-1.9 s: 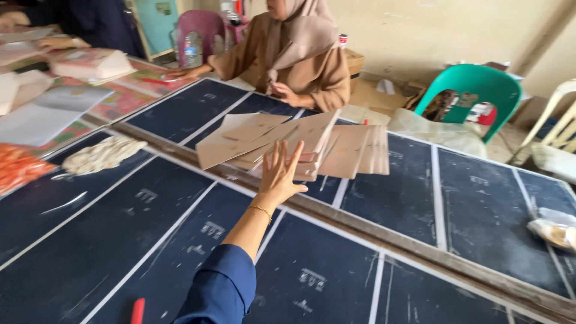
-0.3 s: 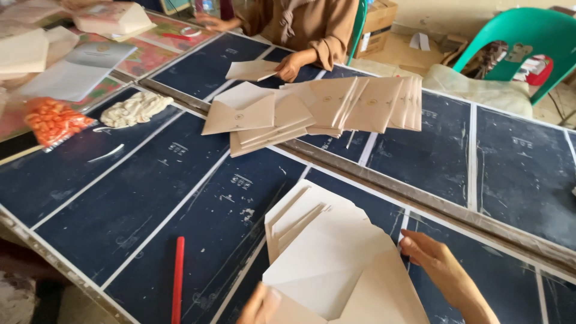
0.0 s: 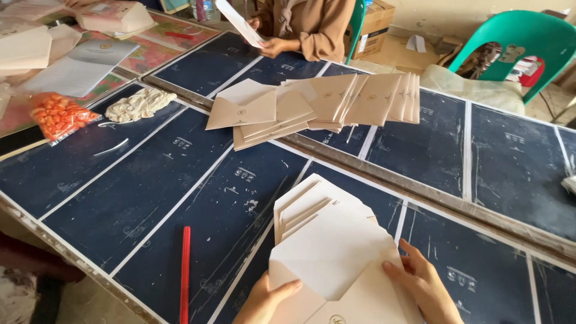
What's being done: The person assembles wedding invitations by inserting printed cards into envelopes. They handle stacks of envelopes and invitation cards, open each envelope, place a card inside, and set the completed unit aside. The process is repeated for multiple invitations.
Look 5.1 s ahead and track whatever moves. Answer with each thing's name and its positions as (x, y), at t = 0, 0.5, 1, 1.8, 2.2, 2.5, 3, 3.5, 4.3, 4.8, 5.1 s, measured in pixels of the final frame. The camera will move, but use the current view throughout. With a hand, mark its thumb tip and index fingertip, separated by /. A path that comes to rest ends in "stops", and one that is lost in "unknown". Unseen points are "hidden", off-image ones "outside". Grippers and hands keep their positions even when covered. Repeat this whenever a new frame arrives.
stack of pink printed envelopes: (335, 261) (366, 254) (395, 262) (391, 253) (416, 245) (436, 210) (412, 208) (402, 225) (411, 227) stops
left hand: (299, 282)/(297, 269) (319, 286)/(313, 254) (342, 265)/(325, 199) (391, 314)/(393, 297) (364, 225)/(353, 213) (381, 218)/(370, 194) (372, 234)/(356, 210) (368, 232)/(351, 227) (365, 243)/(351, 226) stops
right hand: (385, 258)/(400, 243) (408, 281)/(415, 283) (439, 273)/(442, 244) (406, 298)/(402, 271) (470, 285)/(454, 253) (463, 243)/(498, 211) (426, 259)/(437, 255) (480, 250)/(544, 202) (449, 272)/(449, 259) (446, 271)/(443, 261) (447, 271)/(443, 260)

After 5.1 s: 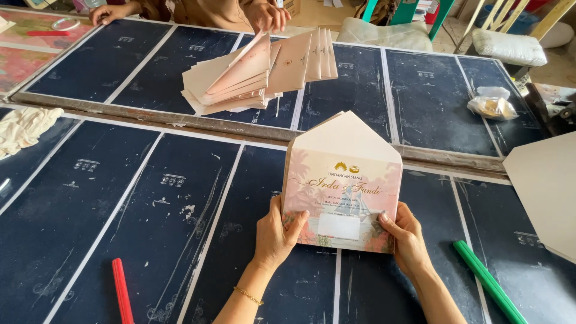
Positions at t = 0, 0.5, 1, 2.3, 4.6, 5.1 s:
stack of pink printed envelopes: (342, 184) (340, 200) (315, 225) (306, 223) (318, 206) (318, 206)
left hand: (306, 214)/(290, 202) (294, 219)/(284, 207) (270, 246)/(260, 234) (267, 251)/(256, 236) (92, 96)/(51, 112) (84, 82)/(76, 89)
right hand: (382, 214)/(379, 204) (377, 237)/(377, 198) (347, 256)/(350, 221) (339, 259)/(341, 226) unknown

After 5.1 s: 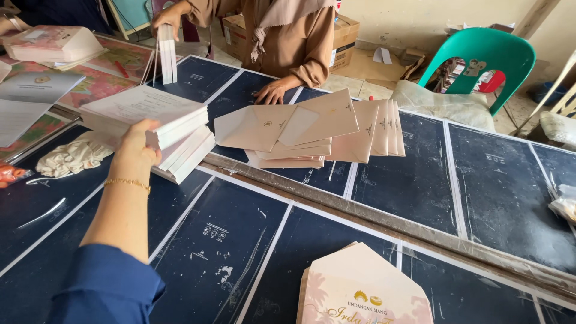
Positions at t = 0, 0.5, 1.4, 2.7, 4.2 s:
stack of pink printed envelopes: (364, 293) (327, 322) outside (279, 274) (286, 281)
stack of invitation cards: (146, 115) (243, 201) outside outside outside
left hand: (161, 124)/(152, 128) (232, 243)/(236, 226) outside outside/(358, 323) outside

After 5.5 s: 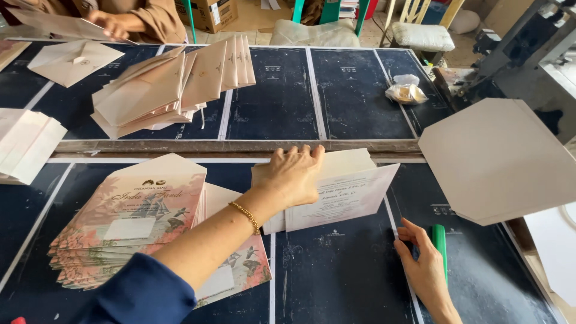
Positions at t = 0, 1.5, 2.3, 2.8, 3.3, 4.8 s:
stack of pink printed envelopes: (131, 221) (124, 231) (94, 232) (37, 218) (53, 207) (63, 256)
stack of invitation cards: (328, 191) (345, 224) (344, 229) (341, 232) (347, 232) (364, 205)
left hand: (310, 195)/(319, 154) (95, 231)/(57, 210) (188, 282)/(195, 261) (89, 256)/(133, 216) (59, 238)/(91, 206) (19, 274)/outside
right hand: (399, 243)/(402, 220) (340, 266)/(346, 255) (346, 251)/(345, 239) (343, 246)/(342, 239) (343, 257)/(346, 240) (352, 230)/(366, 224)

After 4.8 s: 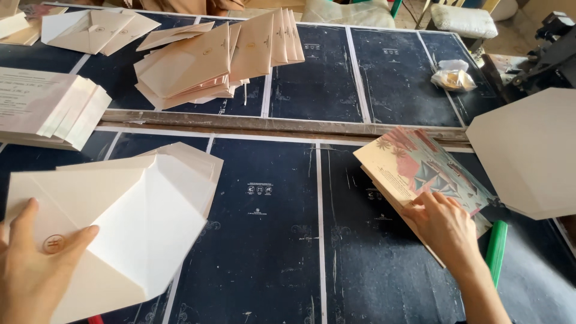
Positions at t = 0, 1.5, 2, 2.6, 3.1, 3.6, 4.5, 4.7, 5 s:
cream envelope with monogram: (108, 232) (317, 295) (317, 295) (317, 295) (317, 295) hidden hidden hidden hidden
cream envelope with monogram: hidden (131, 215) (127, 212) (174, 242) (257, 264) (300, 279) (307, 314) stops
cream envelope with monogram: hidden hidden hidden hidden (129, 216) (129, 216) (157, 215) (219, 233) (240, 249)
sailboat invitation card: (421, 171) (328, 295) (328, 295) (328, 295) hidden hidden hidden hidden hidden
sailboat invitation card: hidden (428, 181) (427, 178) (422, 174) (339, 261) (322, 279) (322, 291) stops
sailboat invitation card: hidden hidden hidden hidden (423, 186) (423, 186) (437, 174) (431, 177) (428, 184)
left hand: (94, 230)/(36, 201) (256, 264)/(226, 234) (129, 200)/(73, 181) (167, 228)/(112, 199) (271, 247)/(228, 220) (309, 285)/(266, 242) (146, 216)/(99, 190) (203, 232)/(164, 201) (222, 248)/(186, 215)
right hand: (405, 211)/(420, 206) (396, 252)/(395, 231) (418, 212)/(416, 208) (467, 218)/(470, 192) (402, 279)/(399, 242) (346, 305)/(344, 269) (434, 203)/(426, 192) (430, 219)/(435, 218) (410, 221)/(411, 217)

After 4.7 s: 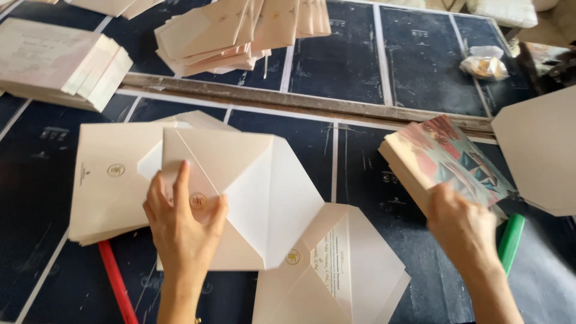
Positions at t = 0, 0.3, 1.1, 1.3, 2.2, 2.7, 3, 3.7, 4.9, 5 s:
cream envelope with monogram: (234, 200) (253, 218) (275, 227) (286, 239) (315, 262) (317, 262) (317, 262) (317, 262) hidden hidden
cream envelope with monogram: (126, 176) (126, 176) (126, 176) (126, 176) (126, 176) (148, 174) (171, 169) (284, 226) (318, 262) (318, 262)
sailboat invitation card: (450, 164) (446, 170) (351, 242) (344, 245) (328, 262) (327, 263) (327, 263) hidden hidden hidden
sailboat invitation card: hidden hidden (440, 170) (440, 170) (440, 170) (439, 173) (442, 172) (361, 229) (329, 261) (329, 261)
left hand: (218, 199)/(183, 165) (235, 215)/(203, 180) (281, 232)/(247, 195) (291, 237)/(258, 202) (301, 262)/(268, 219) (138, 165)/(86, 144) (163, 170)/(122, 149) (254, 226)/(230, 185) (152, 171)/(101, 146) (153, 167)/(93, 143)
right hand: (444, 207)/(449, 206) (423, 207)/(424, 203) (406, 265)/(409, 229) (399, 270)/(401, 235) (353, 274)/(352, 250) (405, 208)/(417, 204) (477, 219)/(488, 199) (414, 248)/(419, 216) (419, 196)/(445, 193) (417, 197)/(440, 197)

